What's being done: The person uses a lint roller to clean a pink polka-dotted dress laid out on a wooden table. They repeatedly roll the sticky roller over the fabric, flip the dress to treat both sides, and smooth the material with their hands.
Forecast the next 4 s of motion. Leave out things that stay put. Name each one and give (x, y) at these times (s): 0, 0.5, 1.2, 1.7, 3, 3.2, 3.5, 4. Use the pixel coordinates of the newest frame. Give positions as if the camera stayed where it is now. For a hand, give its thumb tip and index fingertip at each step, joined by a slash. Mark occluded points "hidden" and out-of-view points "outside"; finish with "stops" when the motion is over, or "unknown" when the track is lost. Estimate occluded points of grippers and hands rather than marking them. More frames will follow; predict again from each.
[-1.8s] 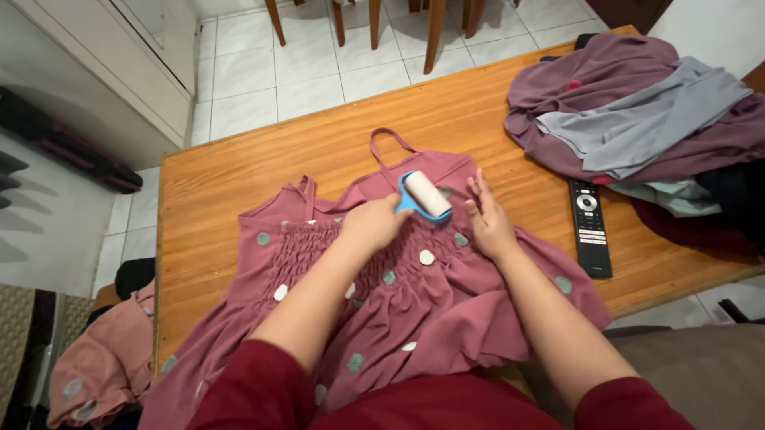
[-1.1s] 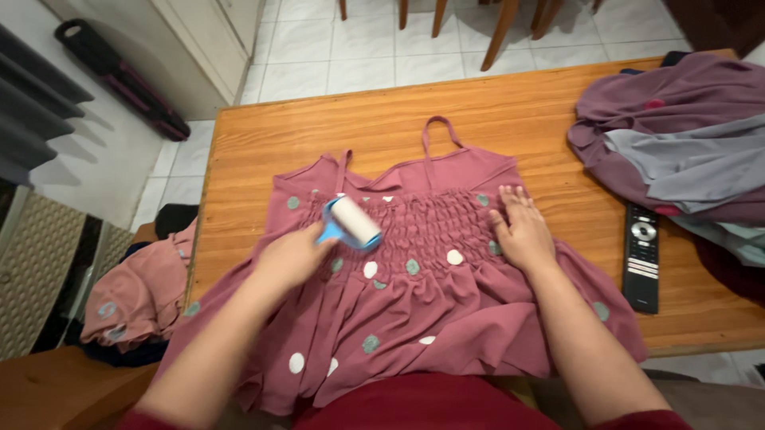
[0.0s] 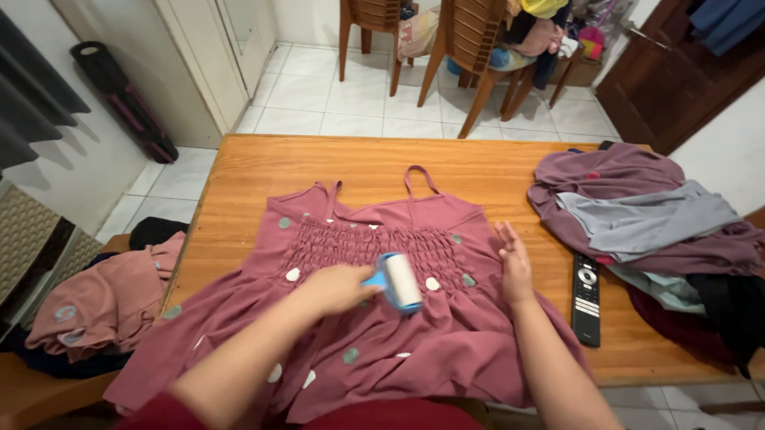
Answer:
blue-handled lint roller: (397, 282) (396, 275) (386, 246) (327, 271) (449, 270) (389, 241) (482, 313) (397, 215)
pink polka-dot dress with straps: (365, 308) (365, 308) (365, 308) (365, 308) (309, 298) (305, 291) stops
left hand: (378, 291)/(369, 280) (381, 281)/(376, 273) (372, 254)/(365, 245) (310, 283)/(300, 278) (355, 245)/(361, 222) (367, 240)/(375, 218) (381, 257)/(377, 215) (381, 265)/(352, 197)
right hand: (504, 252)/(504, 223) (517, 248)/(514, 228) (492, 253)/(493, 225) (485, 254)/(492, 230) (473, 288)/(479, 262) (407, 258)/(407, 240) (505, 340)/(498, 313) (408, 226)/(407, 213)

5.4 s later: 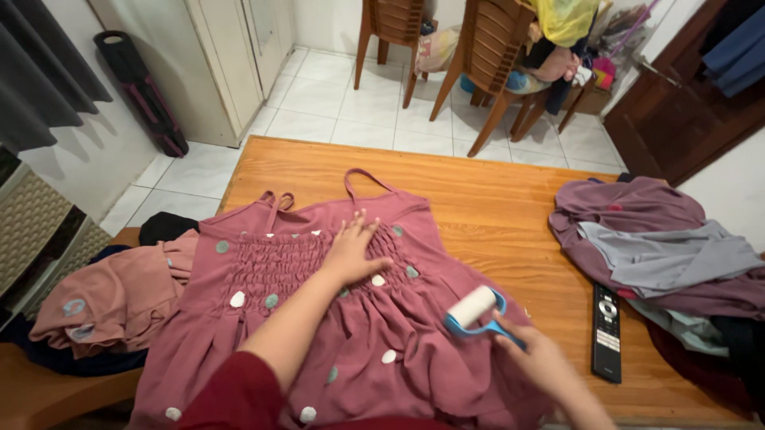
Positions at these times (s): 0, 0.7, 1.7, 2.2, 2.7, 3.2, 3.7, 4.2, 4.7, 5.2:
blue-handled lint roller: (478, 313) (399, 169) (520, 338) (327, 313) (507, 339) (296, 276) (409, 326) (314, 256) (470, 348) (403, 274)
pink polka-dot dress with straps: (329, 308) (333, 302) (406, 265) (401, 276) stops
left hand: (391, 259)/(371, 215) (243, 214)/(232, 213) (265, 332)/(266, 328) (299, 315)/(266, 283) (292, 322)/(268, 308) (283, 310)/(265, 289) (286, 324)/(278, 300) (277, 318)/(272, 299) (341, 316)/(325, 278) (374, 336)/(348, 285)
right hand: (497, 338)/(498, 313) (408, 192)/(411, 190) (561, 365)/(561, 359) (360, 317)/(348, 305) (534, 347)/(526, 335) (319, 293)/(309, 275) (439, 351)/(426, 326) (327, 272)/(322, 255) (500, 375)/(489, 349) (418, 296)/(412, 275)

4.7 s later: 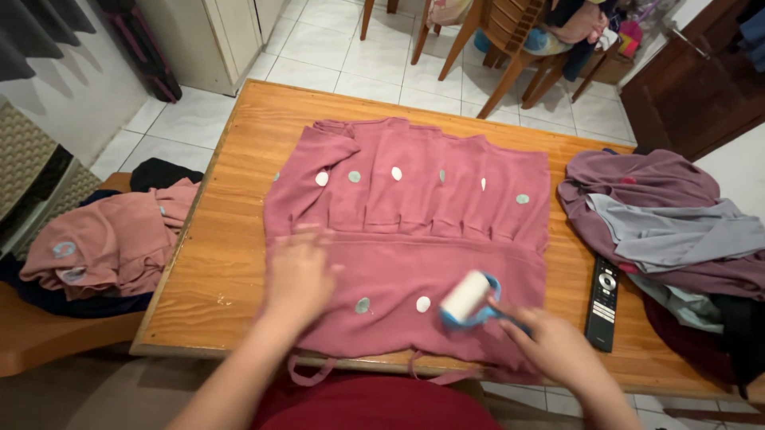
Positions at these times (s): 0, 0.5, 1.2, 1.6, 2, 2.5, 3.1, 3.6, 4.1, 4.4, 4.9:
blue-handled lint roller: (472, 301) (406, 228) (443, 228) (470, 268) (479, 275) (459, 236) (463, 201) (489, 287) (344, 230) (329, 213) (484, 263)
pink polka-dot dress with straps: (409, 241) (409, 241) (409, 241) (409, 241) (409, 241) (409, 241) (390, 247) (402, 290) (402, 277) (402, 277) (409, 274)
left hand: (343, 269)/(326, 230) (376, 289)/(349, 238) (427, 301)/(398, 233) (418, 303)/(389, 234) (414, 306)/(384, 239) (404, 312)/(377, 245) (334, 247)/(325, 215) (324, 277)/(316, 260) (324, 267)/(296, 225) (332, 271)/(283, 223) (348, 204)/(335, 183)
right hand: (501, 327)/(492, 303) (423, 250)/(416, 229) (453, 250)/(450, 228) (486, 299)/(484, 277) (498, 302)/(496, 279) (479, 267)/(479, 248) (487, 236)/(484, 219) (527, 319)/(516, 296) (366, 253)/(355, 227) (346, 233)/(339, 211) (512, 283)/(505, 258)

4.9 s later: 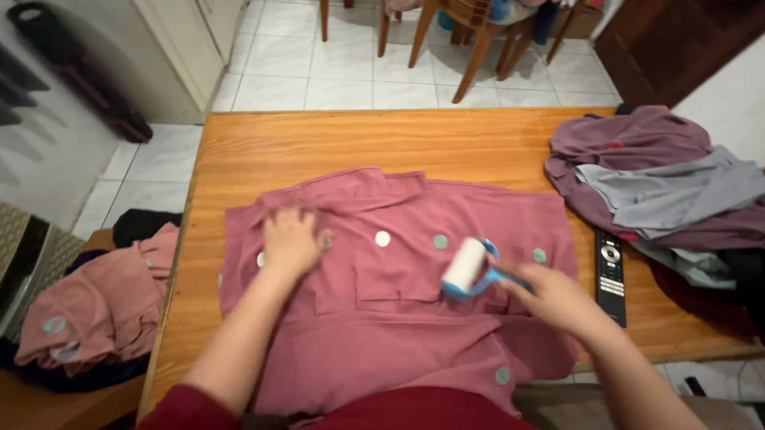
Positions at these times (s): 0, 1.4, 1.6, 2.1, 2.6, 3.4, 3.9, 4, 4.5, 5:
blue-handled lint roller: (473, 270) (334, 312) (408, 308) (373, 318) (458, 315) (435, 228) (411, 302) (452, 314) (334, 265) (525, 306)
pink polka-dot dress with straps: (400, 293) (384, 290) (384, 290) (384, 290) (375, 295) (358, 259) (351, 269) stops
left hand: (327, 231)/(310, 212) (310, 322)/(300, 285) (295, 330)/(281, 282) (289, 318)/(284, 284) (277, 302)/(275, 271) (332, 286)/(314, 245) (320, 312)/(309, 275) (321, 313)/(312, 275) (298, 308)/(291, 272) (410, 293)/(399, 255)
right hand: (504, 288)/(494, 262) (368, 313)/(356, 286) (446, 313)/(432, 289) (412, 320)/(397, 295) (492, 325)/(474, 292) (457, 243)/(464, 219) (454, 319)/(434, 297) (490, 330)/(468, 304) (360, 283)/(346, 259) (553, 340)/(545, 312)

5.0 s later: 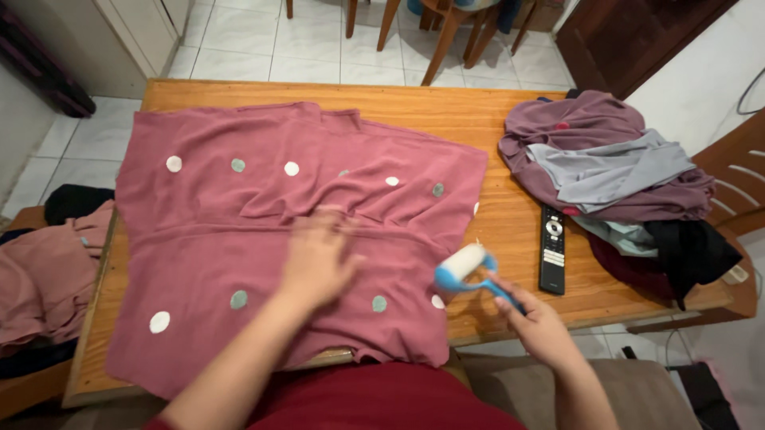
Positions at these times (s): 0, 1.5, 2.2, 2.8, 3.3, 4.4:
blue-handled lint roller: (469, 270) (408, 146) (512, 221) (508, 214) (508, 214) (396, 187)
pink polka-dot dress with straps: (299, 233) (299, 233) (299, 233) (278, 266) (309, 253) (290, 252)
left hand: (360, 260)/(350, 222) (365, 282)/(366, 246) (153, 296)/(95, 300) (50, 356)/(90, 324) (213, 229)/(215, 194) (235, 229)/(238, 211)
right hand: (495, 304)/(490, 279) (412, 162)/(416, 143) (507, 256)/(524, 225) (426, 286)/(410, 279) (401, 197)/(413, 167) (422, 213)/(433, 178)

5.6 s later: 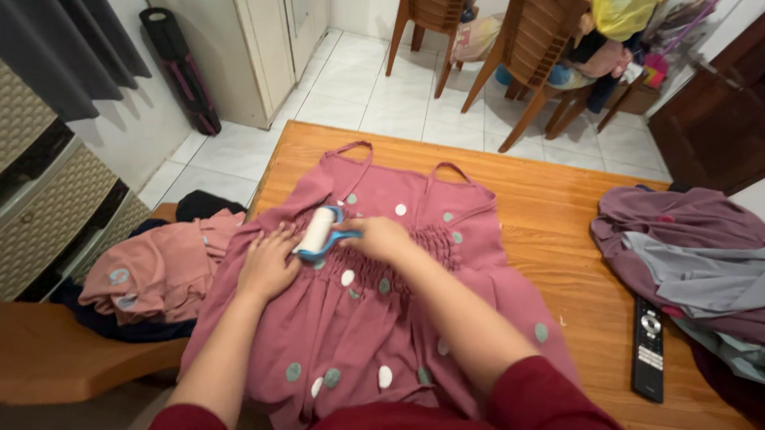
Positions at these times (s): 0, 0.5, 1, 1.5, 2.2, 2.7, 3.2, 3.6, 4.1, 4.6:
blue-handled lint roller: (323, 234) (490, 288) (409, 244) (576, 345) (510, 253) (521, 267) (518, 267) (552, 330) (496, 259) (427, 309)
pink polka-dot dress with straps: (382, 299) (382, 299) (382, 299) (382, 299) (382, 299) (382, 299) (382, 299) (382, 299) (406, 274) (421, 265)
left hand: (297, 256)/(299, 232) (346, 247)/(338, 221) (352, 253)/(343, 225) (445, 262)/(423, 228) (483, 298)/(448, 237) (484, 299)/(448, 239) (482, 298)/(447, 239) (420, 282)/(411, 251) (371, 303)/(357, 251) (388, 373)/(375, 316)
right hand: (343, 246)/(337, 228) (513, 301)/(508, 281) (425, 256)/(418, 241) (607, 379)/(596, 349) (518, 276)/(515, 259) (531, 289)/(528, 272) (529, 293)/(527, 270) (564, 374)/(579, 330) (511, 285)/(516, 267) (455, 327)/(444, 308)

